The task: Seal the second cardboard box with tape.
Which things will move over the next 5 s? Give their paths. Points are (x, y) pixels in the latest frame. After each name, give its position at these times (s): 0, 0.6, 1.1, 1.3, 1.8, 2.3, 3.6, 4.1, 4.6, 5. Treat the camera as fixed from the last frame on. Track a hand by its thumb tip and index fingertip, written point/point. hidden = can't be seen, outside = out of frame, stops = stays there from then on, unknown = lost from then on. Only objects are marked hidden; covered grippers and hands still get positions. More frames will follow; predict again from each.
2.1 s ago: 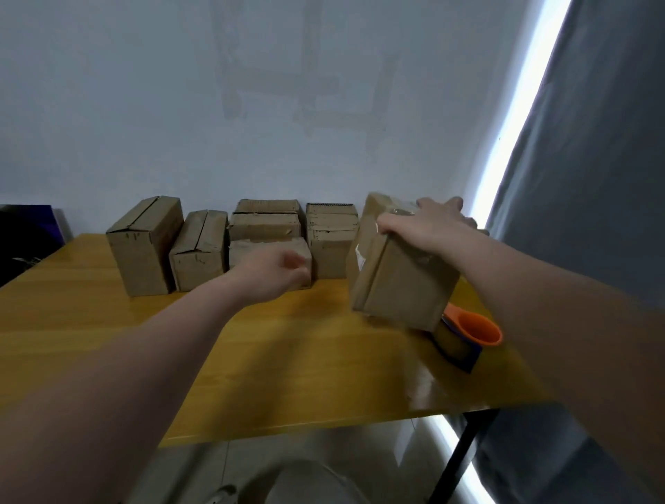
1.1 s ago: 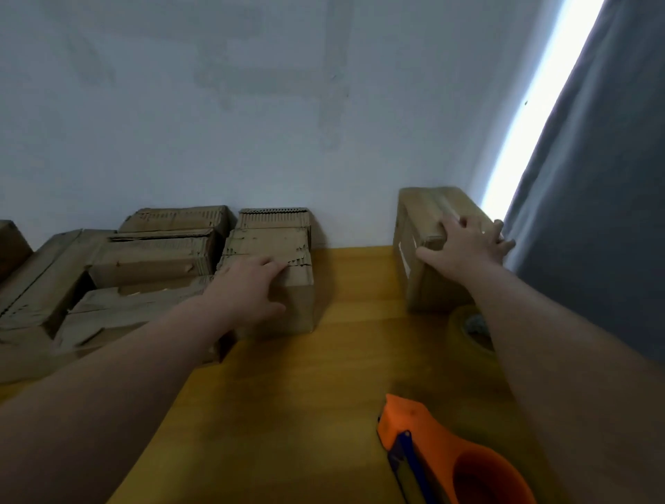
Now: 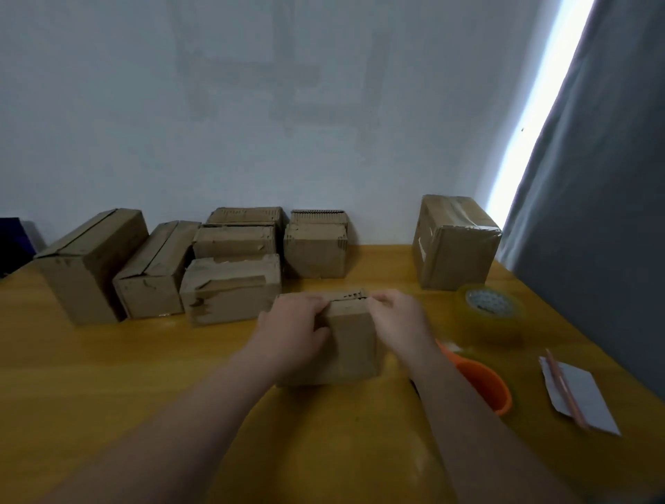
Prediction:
small cardboard box: (327, 341) (317, 377) (314, 382) (311, 385) (306, 388) (306, 388) (306, 388) (308, 393) (307, 388) (313, 388)
orange and blue tape dispenser: (473, 381) (447, 371) (423, 328) (391, 299) (359, 297) (349, 300) (349, 317) (348, 316) (349, 312) (359, 317)
left hand: (328, 323)/(333, 303) (312, 380)/(319, 337) (308, 383)/(317, 339) (310, 386)/(316, 340) (269, 309)/(283, 314) (277, 297)/(282, 301) (253, 361)/(252, 378) (282, 368)/(266, 326) (300, 358)/(300, 341) (298, 356)/(301, 330)
right hand: (368, 294)/(366, 287) (439, 411)/(448, 372) (406, 331)/(440, 301) (379, 326)/(406, 262) (360, 326)/(351, 263) (351, 320)/(336, 265) (327, 313)/(292, 285) (326, 314)/(293, 284) (331, 309)/(309, 271) (352, 317)/(328, 273)

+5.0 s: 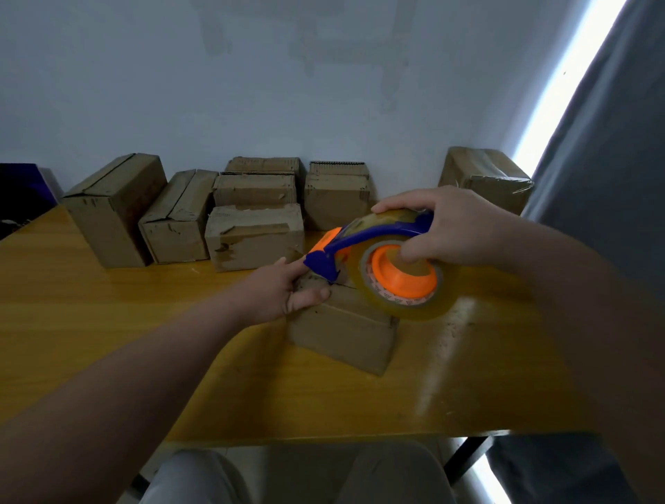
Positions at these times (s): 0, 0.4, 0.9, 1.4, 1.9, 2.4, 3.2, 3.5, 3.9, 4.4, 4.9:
small cardboard box: (344, 323) (350, 316) (361, 329) (332, 308) (330, 306) (341, 307) (338, 307) (336, 308) (336, 306) (340, 302) (339, 301)
orange and blue tape dispenser: (388, 260) (445, 274) (449, 312) (400, 303) (402, 314) (475, 373) (436, 353) (440, 366) (453, 294) (454, 295) (459, 296)
left hand: (330, 293)/(328, 272) (339, 289)/(332, 251) (373, 322)/(361, 263) (359, 322)/(355, 265) (358, 319)/(355, 266) (358, 317)/(361, 264) (358, 296)/(373, 269) (361, 297)/(372, 269) (368, 298)/(373, 264) (383, 299)/(372, 260) (370, 318)/(378, 260)
right hand: (389, 252)/(364, 208) (437, 270)/(424, 224) (457, 340)/(447, 272) (391, 317)/(406, 262) (405, 347)/(407, 273) (496, 409)/(481, 321) (432, 339)/(422, 295) (439, 342)/(427, 323) (438, 306)/(461, 254) (443, 301)/(477, 274) (451, 302)/(491, 269)

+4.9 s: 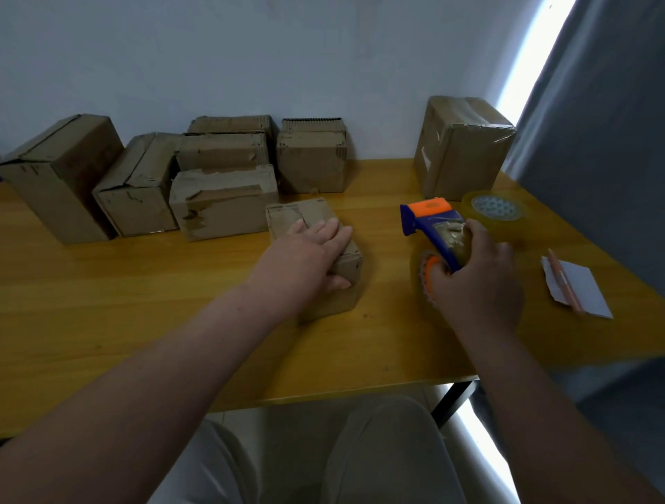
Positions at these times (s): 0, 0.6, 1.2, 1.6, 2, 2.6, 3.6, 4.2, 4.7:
small cardboard box: (315, 259) (315, 259) (290, 262) (290, 262) (290, 262) (290, 262) (287, 254) (291, 253) (291, 239)
orange and blue tape dispenser: (441, 247) (444, 249) (396, 245) (389, 254) (408, 260) (399, 269) (388, 287) (385, 290) (373, 290)
left hand: (350, 275)/(356, 215) (328, 286)/(338, 221) (309, 176)/(316, 194) (320, 211)/(328, 221) (265, 216)/(267, 222) (242, 234)/(247, 249) (243, 227)/(259, 227) (295, 256)/(281, 224) (336, 301)/(327, 234)
right hand: (433, 254)/(472, 218) (436, 261)/(476, 219) (399, 277)/(420, 196) (398, 293)/(406, 204) (417, 288)/(402, 199) (413, 291)/(384, 219) (400, 314)/(385, 238) (399, 317)/(382, 240) (382, 317)/(371, 238)

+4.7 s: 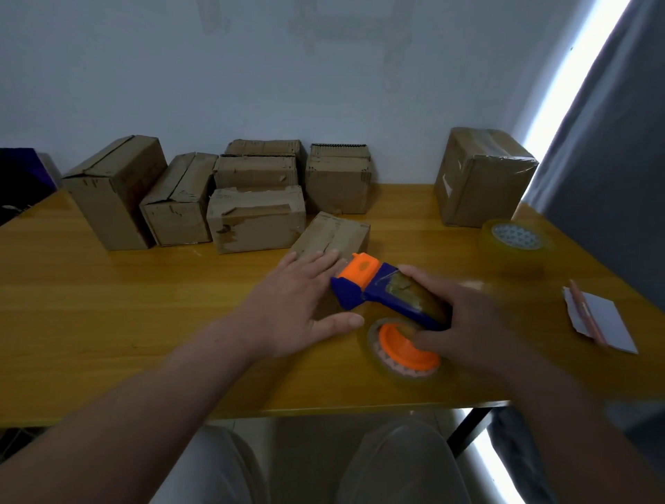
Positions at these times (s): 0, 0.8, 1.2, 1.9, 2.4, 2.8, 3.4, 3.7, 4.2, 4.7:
small cardboard box: (327, 258) (340, 264) (335, 262) (329, 269) (325, 270) (306, 293) (332, 330) (340, 330) stops
orange and blue tape dispenser: (399, 309) (434, 338) (406, 328) (427, 367) (436, 304) (454, 297) stops
left hand: (364, 317)/(354, 254) (345, 322)/(351, 251) (314, 301)/(353, 250) (324, 282)/(352, 245) (311, 279)/(336, 258) (326, 205)/(338, 211) (360, 281)/(366, 259) (365, 300)/(372, 275) (363, 306)/(375, 278) (363, 304)/(374, 281)
right hand: (404, 336)/(397, 260) (433, 362)/(416, 284) (403, 338)/(379, 278) (426, 356)/(391, 315) (422, 320)/(418, 269) (375, 239)/(371, 199) (376, 277)/(359, 274) (403, 289)/(398, 277) (400, 291)/(384, 267) (392, 257)/(403, 236)

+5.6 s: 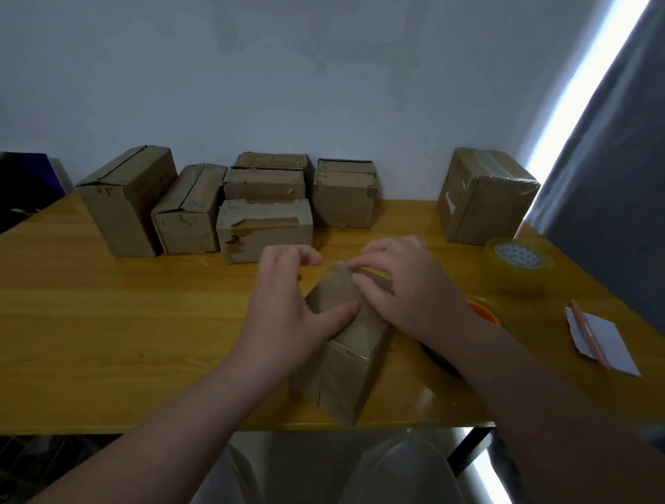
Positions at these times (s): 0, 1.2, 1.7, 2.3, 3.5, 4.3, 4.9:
small cardboard box: (342, 344) (344, 342) (350, 295) (353, 301) (357, 306) (332, 312) (342, 297)
orange and blue tape dispenser: (462, 333) (462, 333) (462, 333) (462, 333) (462, 333) (459, 293) (454, 298)
left hand: (358, 306)/(333, 259) (350, 305)/(346, 288) (342, 311)/(323, 220) (305, 334)/(332, 278) (334, 289)/(336, 288) (294, 307)/(344, 254) (375, 303)/(376, 272)
right hand: (353, 268)/(345, 257) (354, 263)/(351, 218) (359, 247)/(357, 239) (351, 376)/(330, 304) (411, 350)/(392, 331) (463, 284)/(460, 264) (444, 306)/(469, 271)

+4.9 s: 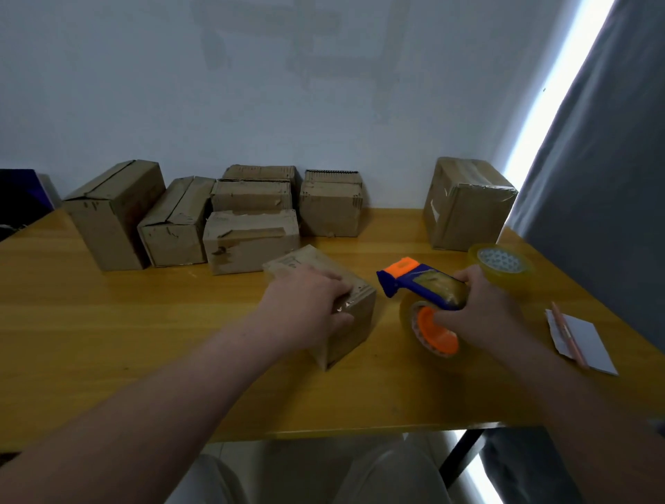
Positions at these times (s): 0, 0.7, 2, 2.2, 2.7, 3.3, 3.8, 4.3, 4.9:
small cardboard box: (324, 304) (320, 292) (320, 292) (320, 292) (320, 292) (319, 288) (326, 281) (332, 286) (328, 280)
orange and blue tape dispenser: (428, 301) (398, 280) (423, 305) (409, 314) (395, 321) (391, 326) (417, 335) (457, 355) (409, 361)
left hand: (357, 309)/(358, 279) (324, 225)/(335, 253) (267, 269)/(259, 283) (276, 287)/(267, 297) (277, 298)/(276, 309) (296, 260)/(295, 247) (333, 295)/(349, 281) (330, 293)/(348, 281) (315, 321)/(352, 280)
right hand: (424, 311)/(448, 276) (415, 321)/(423, 255) (445, 333)/(423, 268) (430, 340)/(411, 280) (414, 349)/(405, 287) (401, 352)/(396, 289) (408, 358)/(404, 293) (422, 364)/(406, 297) (389, 350)/(369, 315)

